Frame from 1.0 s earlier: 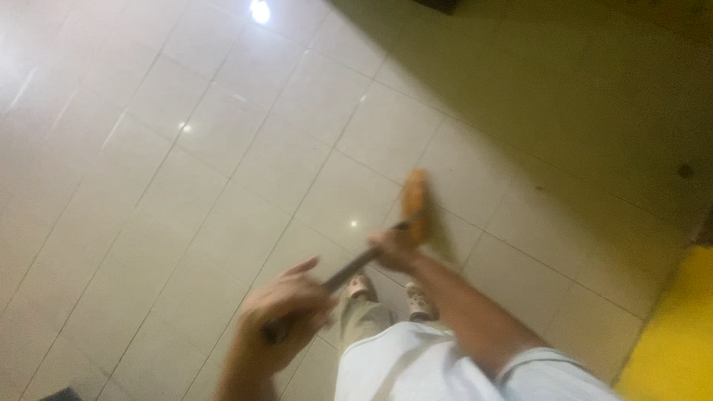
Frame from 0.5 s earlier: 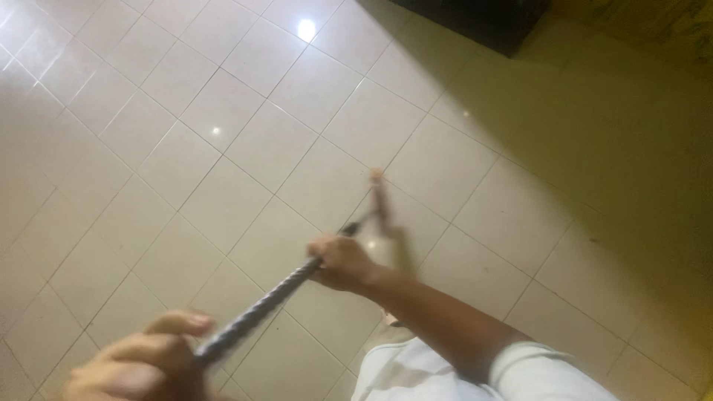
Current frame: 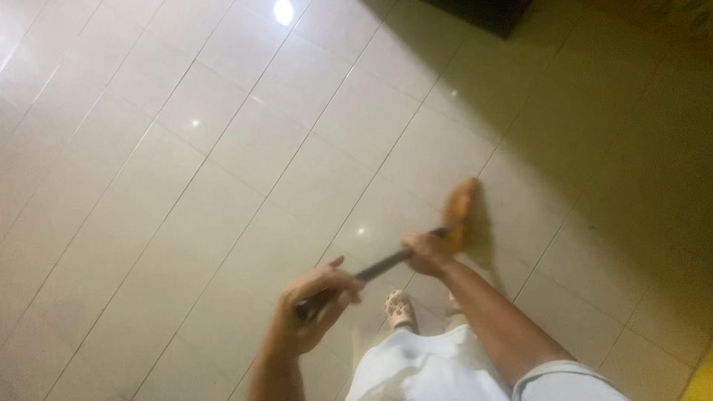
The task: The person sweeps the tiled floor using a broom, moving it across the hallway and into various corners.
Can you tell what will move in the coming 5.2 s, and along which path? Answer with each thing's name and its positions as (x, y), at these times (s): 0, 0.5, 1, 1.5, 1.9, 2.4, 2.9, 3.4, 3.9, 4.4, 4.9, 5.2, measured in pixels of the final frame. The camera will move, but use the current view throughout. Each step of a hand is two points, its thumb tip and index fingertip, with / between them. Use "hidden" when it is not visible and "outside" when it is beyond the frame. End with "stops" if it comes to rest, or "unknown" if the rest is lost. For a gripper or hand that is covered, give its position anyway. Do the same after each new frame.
long-handled broom with orange head: (423, 245) (317, 205) (414, 233) (368, 187) (406, 216) (400, 198) (443, 180) (482, 267) (414, 235) (459, 255) (479, 294) (499, 274)
left hand: (349, 295)/(355, 293) (328, 301)/(326, 297) (317, 284)/(326, 284) (388, 267)/(393, 259) (326, 333)/(305, 331) (400, 276)/(388, 276) (443, 263)/(430, 262) (409, 317)/(422, 309) (413, 325)/(411, 317) (408, 363)/(397, 345) (475, 373)/(447, 353) (397, 302)/(406, 303)
right hand: (406, 250)/(405, 254) (294, 223)/(308, 225) (383, 236)/(395, 241) (349, 187)/(358, 188) (380, 215)/(395, 224) (381, 199)/(390, 209) (418, 176)/(429, 186) (430, 253)/(444, 268) (385, 235)/(392, 243) (395, 244)/(413, 255) (436, 277)/(439, 279) (443, 255)/(452, 260)

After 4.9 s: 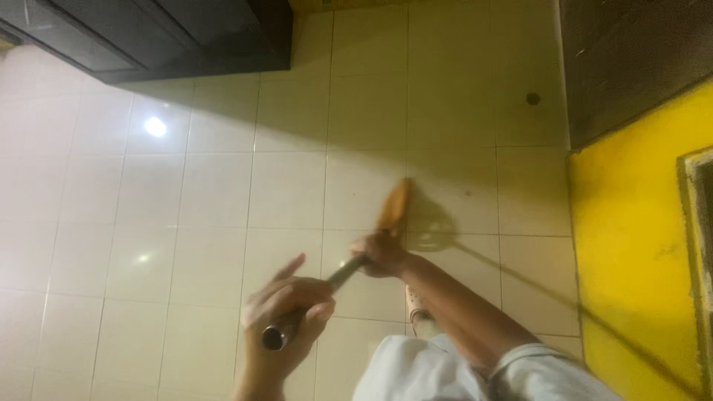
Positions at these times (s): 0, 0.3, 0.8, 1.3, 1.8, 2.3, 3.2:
long-handled broom with orange head: (373, 251) (382, 226) (334, 263) (363, 240) (415, 247) (407, 287) (376, 184)
left hand: (333, 303)/(322, 304) (265, 286)/(286, 286) (285, 302)/(281, 303) (259, 312)/(265, 305) (376, 313)/(370, 313) (397, 345)/(383, 345) (430, 259)/(415, 254)
right hand: (361, 261)/(364, 262) (355, 239)/(364, 239) (322, 270)/(327, 270) (351, 248)/(353, 250) (406, 252)/(405, 251) (400, 283)/(404, 280) (360, 182)/(361, 188)

